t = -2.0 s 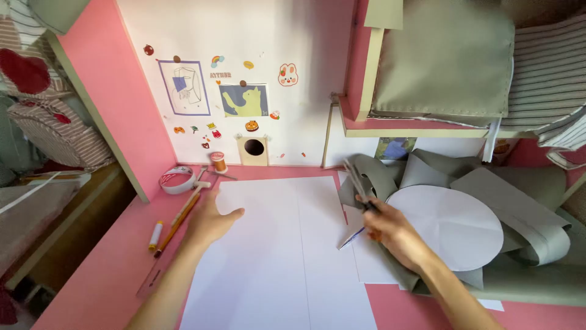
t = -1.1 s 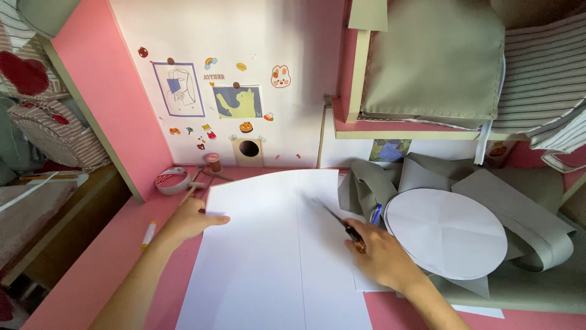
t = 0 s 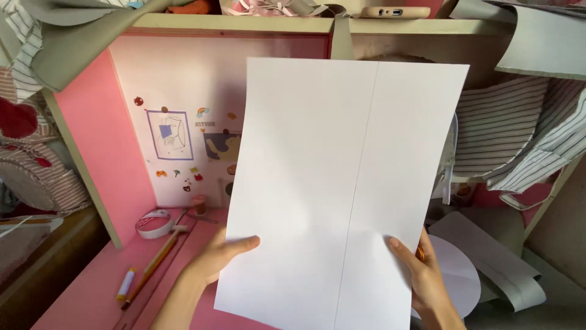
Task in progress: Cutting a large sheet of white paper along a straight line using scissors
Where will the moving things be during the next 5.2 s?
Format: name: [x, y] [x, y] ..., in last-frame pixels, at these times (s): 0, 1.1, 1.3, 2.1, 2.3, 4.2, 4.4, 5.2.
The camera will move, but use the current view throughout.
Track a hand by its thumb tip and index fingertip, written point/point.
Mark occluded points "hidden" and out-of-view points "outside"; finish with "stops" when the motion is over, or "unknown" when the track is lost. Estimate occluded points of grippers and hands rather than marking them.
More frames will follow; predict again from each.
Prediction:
large white paper sheet: [334, 197] [191, 122] [185, 129] [238, 210] [271, 270] [261, 264] [261, 264] [255, 306]
orange-handled scissors: [420, 252] [351, 260] [335, 269] [352, 288] [362, 278] hidden [321, 292] [327, 301]
left hand: [257, 241]/[258, 224] [188, 206]/[179, 197] [190, 207]/[181, 196] [212, 223]/[207, 207] [233, 256]/[227, 248] [239, 168]/[246, 158] [213, 262]/[197, 247] [209, 250]/[198, 251]
right hand: [392, 242]/[399, 214] [349, 257]/[328, 254] [335, 286]/[324, 255] [382, 294]/[348, 302] [395, 287]/[339, 286] unknown

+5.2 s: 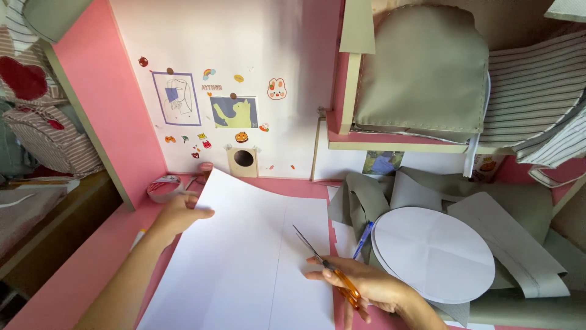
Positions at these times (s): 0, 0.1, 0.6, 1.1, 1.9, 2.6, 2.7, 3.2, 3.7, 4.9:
large white paper sheet: [247, 261] [253, 257] [259, 219] [311, 214] [286, 163] [213, 130] [193, 121] [176, 123] [206, 141] [215, 152]
orange-handled scissors: [330, 267] [330, 266] [371, 241] [422, 210] [409, 212] [376, 254] [358, 243] [342, 248] [338, 250] [337, 250]
left hand: [214, 213]/[203, 213] [217, 214]/[208, 197] [197, 183]/[200, 175] [256, 231]/[257, 219] [248, 206]/[249, 187] [200, 170]/[195, 159] [193, 168]/[182, 155] [188, 166]/[184, 158] [199, 169]/[194, 162] [200, 170]/[192, 159]
right hand: [321, 270]/[310, 263] [321, 271]/[312, 261] [343, 247]/[363, 222] [385, 219]/[400, 206] [377, 222]/[392, 205] [365, 234]/[361, 232] [341, 240]/[332, 246] [328, 259]/[336, 269] [322, 260]/[338, 272] [321, 257]/[334, 271]

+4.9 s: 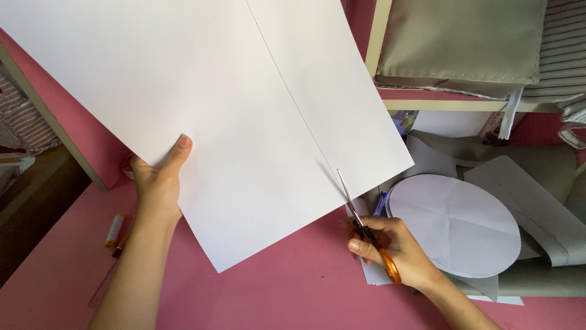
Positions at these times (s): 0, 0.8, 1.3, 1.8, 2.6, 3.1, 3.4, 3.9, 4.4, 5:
large white paper sheet: [229, 92] [227, 93] [226, 93] [225, 93] [225, 92] [232, 93] [232, 94] [232, 95] [232, 95] [242, 96]
left hand: [186, 139]/[173, 124] [183, 139]/[167, 129] [182, 139]/[169, 126] [180, 138]/[164, 125] [181, 138]/[166, 125] [192, 140]/[179, 127] [192, 141]/[179, 126] [191, 140]/[180, 126] [190, 140]/[179, 127] [200, 146]/[186, 126]
right hand: [346, 241]/[360, 255] [342, 242]/[360, 253] [341, 243]/[364, 252] [340, 243]/[363, 251] [344, 244]/[356, 249] [345, 240]/[359, 253] [344, 241]/[353, 244] [343, 239]/[349, 239] [342, 239]/[346, 234] [348, 241]/[361, 253]

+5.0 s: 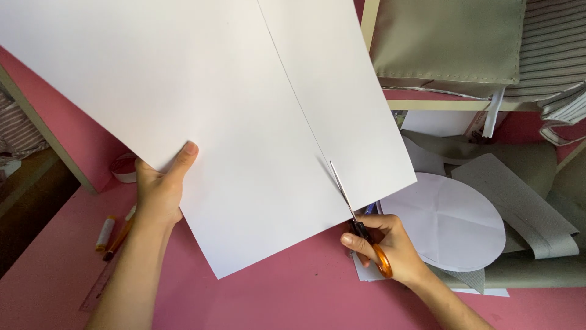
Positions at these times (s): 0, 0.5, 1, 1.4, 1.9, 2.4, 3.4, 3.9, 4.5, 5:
large white paper sheet: [234, 97] [245, 105] [246, 107] [245, 108] [242, 106] [242, 104] [241, 104] [235, 92] [201, 65] [175, 75]
orange-handled scissors: [359, 227] [359, 225] [357, 227] [358, 226] [357, 225] [357, 225] [362, 225] [373, 242] [374, 289] [345, 288]
small white strip: hidden hidden hidden hidden hidden hidden [317, 294] [317, 294] [317, 294] [304, 284]
left hand: [192, 147]/[178, 127] [202, 148]/[189, 131] [201, 146]/[191, 131] [201, 146]/[190, 129] [200, 147]/[189, 128] [201, 147]/[188, 129] [206, 148]/[191, 128] [204, 149]/[191, 131] [185, 151]/[168, 128] [150, 145]/[149, 138]
right hand: [340, 238]/[353, 250] [340, 233]/[348, 244] [336, 235]/[347, 244] [337, 235]/[345, 243] [337, 233]/[347, 243] [338, 233]/[348, 243] [341, 233]/[352, 244] [370, 263]/[348, 264] [366, 313]/[359, 303] unknown

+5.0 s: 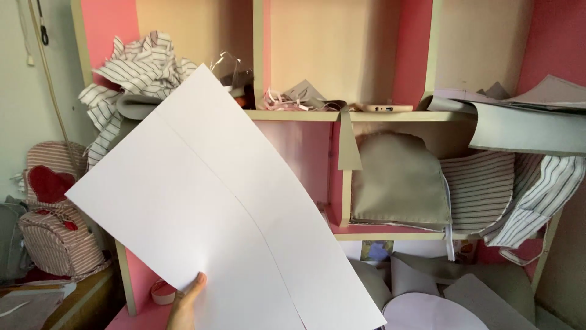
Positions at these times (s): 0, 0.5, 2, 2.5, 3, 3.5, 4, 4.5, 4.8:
large white paper sheet: [224, 225] [210, 227] [248, 248] [246, 235] [250, 230] [254, 243] [261, 243] [262, 244] [273, 249]
orange-handled scissors: outside outside [362, 76] [381, 281] [415, 313] outside outside stops
small white strip: outside outside [344, 45] hidden hidden hidden hidden hidden hidden
left hand: [202, 275]/[199, 269] [196, 279]/[196, 273] [206, 282]/[200, 266] [218, 282]/[211, 266] [219, 276]/[211, 260] [223, 278]/[215, 264] [233, 276]/[225, 269] [237, 277]/[229, 267] [250, 280]/[239, 267]

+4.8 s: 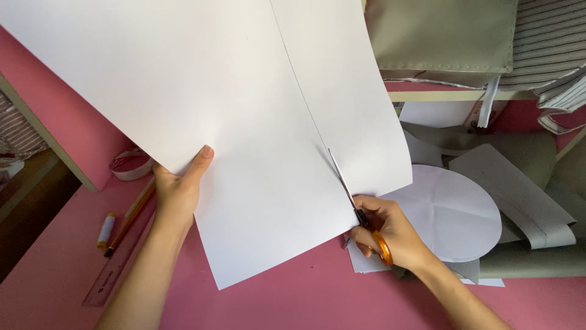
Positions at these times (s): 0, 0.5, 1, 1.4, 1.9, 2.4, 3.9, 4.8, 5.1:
large white paper sheet: [243, 105] [250, 103] [251, 105] [253, 108] [253, 112] [254, 114] [252, 112] [269, 117] [269, 118]
left hand: [211, 145]/[195, 129] [215, 154]/[201, 132] [214, 153]/[201, 133] [215, 152]/[203, 133] [212, 151]/[199, 132] [211, 152]/[197, 130] [211, 151]/[199, 134] [225, 158]/[218, 142] [226, 159]/[219, 143]
right hand: [345, 235]/[342, 223] [351, 236]/[339, 223] [359, 237]/[344, 227] [362, 239]/[339, 223] [363, 241]/[338, 223] [364, 244]/[335, 220] [360, 238]/[333, 216] [346, 234]/[339, 216] [349, 234]/[339, 212]

